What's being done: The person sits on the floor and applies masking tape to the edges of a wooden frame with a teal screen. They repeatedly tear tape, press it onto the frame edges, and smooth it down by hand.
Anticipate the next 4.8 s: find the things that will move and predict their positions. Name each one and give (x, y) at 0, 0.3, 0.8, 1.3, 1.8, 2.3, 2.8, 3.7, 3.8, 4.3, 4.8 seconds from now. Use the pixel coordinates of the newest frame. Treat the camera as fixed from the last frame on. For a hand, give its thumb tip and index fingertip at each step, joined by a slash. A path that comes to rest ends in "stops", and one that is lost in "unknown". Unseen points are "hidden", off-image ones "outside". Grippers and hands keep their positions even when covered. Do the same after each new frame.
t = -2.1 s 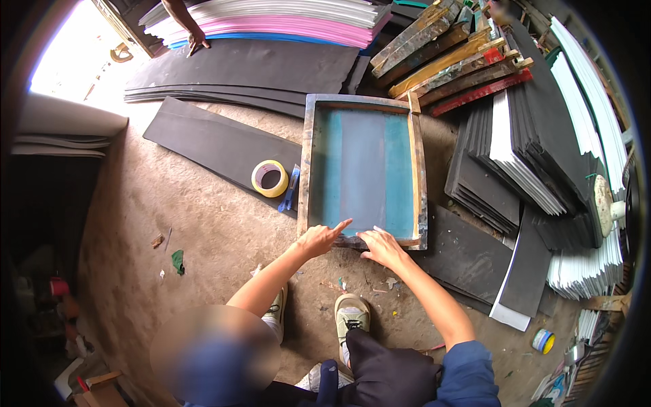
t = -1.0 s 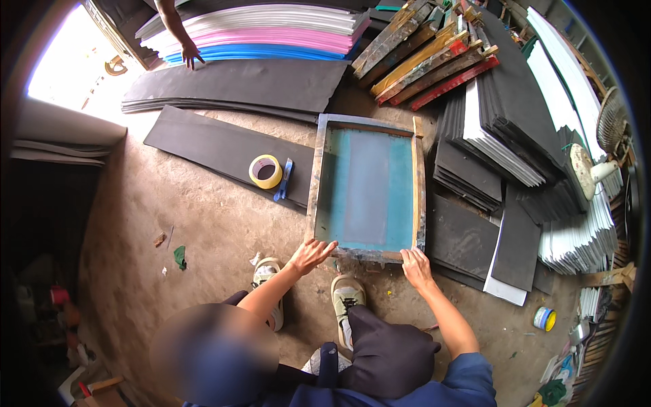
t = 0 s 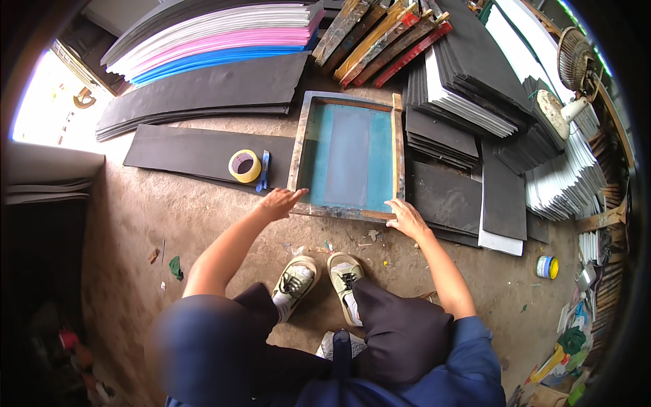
left hand: (287, 217)/(307, 187) (298, 205)/(287, 182) (299, 195)/(286, 185) (307, 212)/(311, 199) (300, 209)/(300, 204) (301, 217)/(300, 213) (286, 219)/(292, 211) (321, 212)/(296, 196) (317, 209)/(291, 196) (304, 207)/(293, 198) (303, 210)/(293, 199)
right hand: (388, 225)/(388, 202) (389, 227)/(386, 211) (389, 221)/(388, 206) (395, 211)/(393, 206) (399, 209)/(396, 206) (400, 219)/(396, 213) (400, 216)/(395, 201) (384, 222)/(397, 204) (370, 223)/(384, 204) (311, 211)/(317, 207) (337, 214)/(340, 210)

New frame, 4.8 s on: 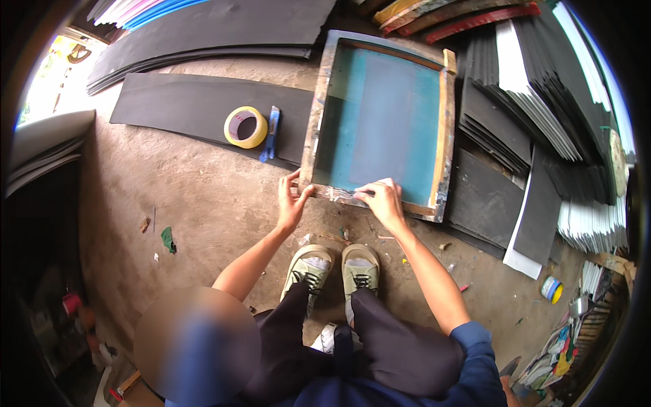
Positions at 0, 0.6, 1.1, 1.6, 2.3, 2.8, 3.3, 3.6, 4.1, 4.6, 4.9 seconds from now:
wooden frame with teal screen: (382, 122) (382, 122) (382, 122) (382, 122) (382, 122) (381, 123) (399, 105) (399, 47) outside (327, 96) (331, 85)
left hand: (313, 187)/(302, 171) (361, 199)/(362, 190) (430, 212)/(420, 207) (372, 207)/(377, 196) (397, 218)/(408, 198) (338, 211)/(354, 183) (359, 169)/(312, 187) (318, 122)/(265, 162) (354, 113)/(215, 133) (263, 151)/(205, 145) (248, 151)/(218, 134)
right hand: (356, 197)/(360, 192) (421, 208)/(444, 191) (431, 207)/(436, 197) (428, 207)/(434, 198) (433, 207)/(440, 197) (424, 172)/(446, 164) (459, 153)/(489, 135) (477, 133)/(523, 121) (471, 94)/(521, 99) (425, 125)/(432, 94) (462, 139)/(455, 91)

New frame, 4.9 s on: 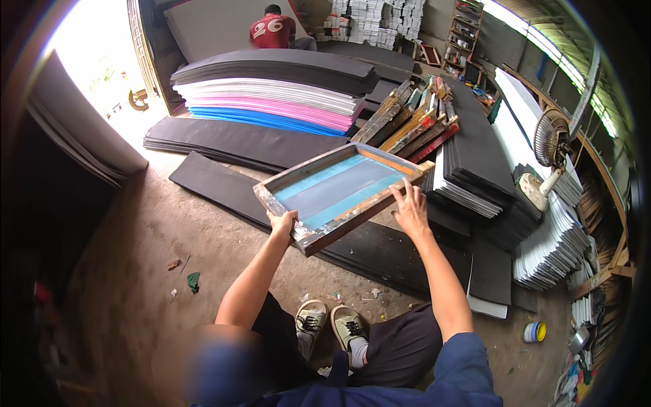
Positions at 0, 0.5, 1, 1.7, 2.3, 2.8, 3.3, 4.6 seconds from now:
wooden frame with teal screen: (339, 193) (346, 212) (370, 234) (351, 228) stops
roll of yellowish clear tape: (279, 216) (279, 216) (279, 216) (279, 216) (279, 216) (274, 211) (320, 182) (356, 221)
left hand: (296, 216)/(277, 207) (286, 216)/(270, 206) (317, 253)/(307, 235) (300, 238)/(290, 221) (282, 230)/(280, 222) (275, 222)/(276, 214) (298, 190)/(306, 173) (349, 207)/(348, 201)
right hand: (400, 212)/(391, 187) (390, 248)/(385, 233) (399, 280)/(397, 264) (372, 268)/(371, 258) (338, 251)/(342, 239) (290, 224)/(281, 201) (326, 189)/(329, 168) (360, 228)/(359, 203)

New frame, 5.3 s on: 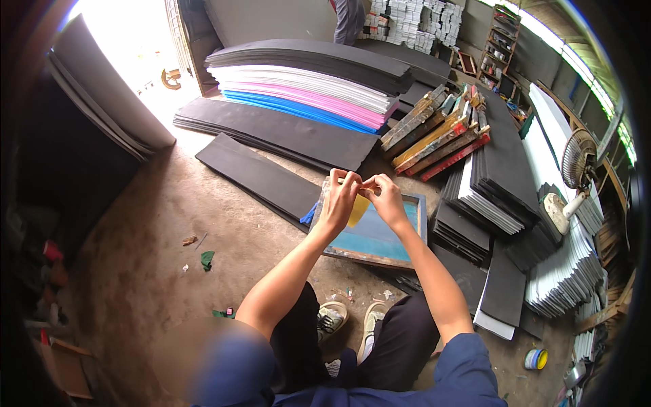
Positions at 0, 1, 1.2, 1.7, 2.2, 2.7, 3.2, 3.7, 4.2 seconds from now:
roll of yellowish clear tape: (353, 207) (386, 201) (390, 207) (375, 207) (324, 219) (283, 236) (281, 238) (287, 241) (296, 250)
left hand: (359, 185)/(357, 179) (401, 209)/(384, 194) (399, 213)/(385, 202) (376, 209)/(366, 203) (333, 212)/(323, 207) (299, 224)/(285, 227) (299, 225)/(285, 229) (303, 231)/(290, 232) (309, 238)/(294, 242)
right hand: (360, 191)/(364, 185) (408, 186)/(411, 183) (413, 187)/(415, 184) (437, 180)/(440, 179) (495, 198)/(497, 198) (424, 268)/(439, 269) (420, 267)/(431, 266) (422, 269)/(439, 269) (425, 272)/(436, 271)

